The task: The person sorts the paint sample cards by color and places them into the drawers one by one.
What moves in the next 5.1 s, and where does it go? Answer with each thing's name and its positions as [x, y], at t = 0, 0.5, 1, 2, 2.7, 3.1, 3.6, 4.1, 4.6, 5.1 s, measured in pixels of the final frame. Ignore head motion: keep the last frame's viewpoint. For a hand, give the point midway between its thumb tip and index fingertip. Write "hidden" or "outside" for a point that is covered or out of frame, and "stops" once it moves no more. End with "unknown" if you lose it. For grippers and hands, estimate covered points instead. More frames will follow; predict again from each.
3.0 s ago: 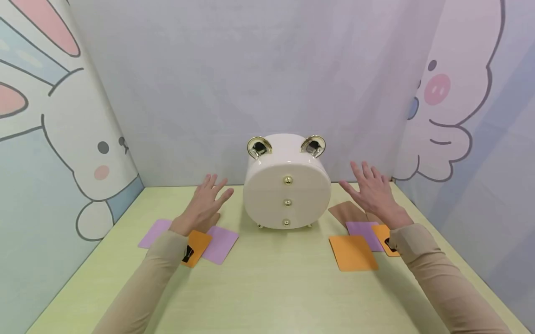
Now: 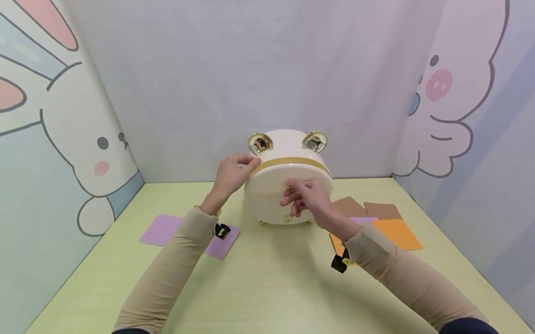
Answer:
cream arched drawer with gold knob: [289, 178] [290, 182] [291, 185] [291, 194] stops
orange paint sample card: [339, 247] [339, 247] [339, 247] [339, 247] [339, 247] [339, 247] [339, 247] [339, 247] [349, 234] [353, 216]
right hand: [286, 189] [288, 197] [289, 203] [289, 217] [290, 224] [291, 227] [345, 192] [353, 238] [350, 251] [356, 230]

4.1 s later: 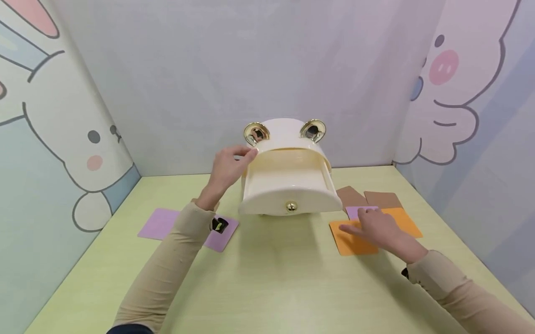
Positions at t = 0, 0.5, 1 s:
orange paint sample card: [352, 238] [347, 236] [353, 218]
right hand: [353, 230] [349, 243] [356, 222]

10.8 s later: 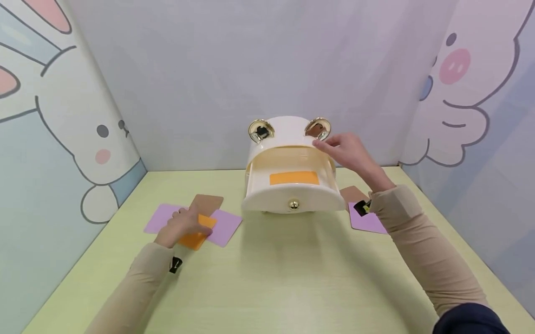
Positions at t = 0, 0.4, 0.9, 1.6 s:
orange paint sample card: [197, 232] [203, 218] [214, 189] [235, 166]
left hand: [201, 221] [207, 213] [218, 186] [240, 166]

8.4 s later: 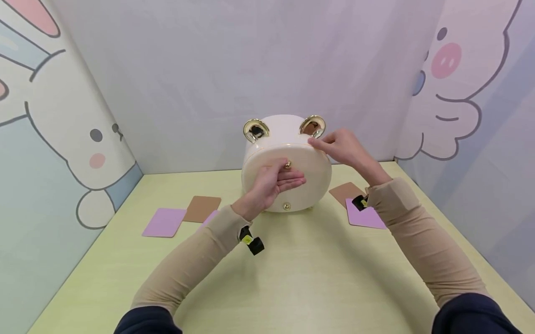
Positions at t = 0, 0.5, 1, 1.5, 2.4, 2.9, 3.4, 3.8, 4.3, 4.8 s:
cream rectangular drawer with gold knob: [288, 188] [288, 188] [288, 188] [287, 186] [288, 188] [287, 189] [288, 192] [289, 193] [290, 198] [291, 200]
left hand: [293, 164] [294, 165] [290, 196] [295, 188] [296, 192] [297, 196] [298, 202] [300, 208] [302, 215] [303, 221]

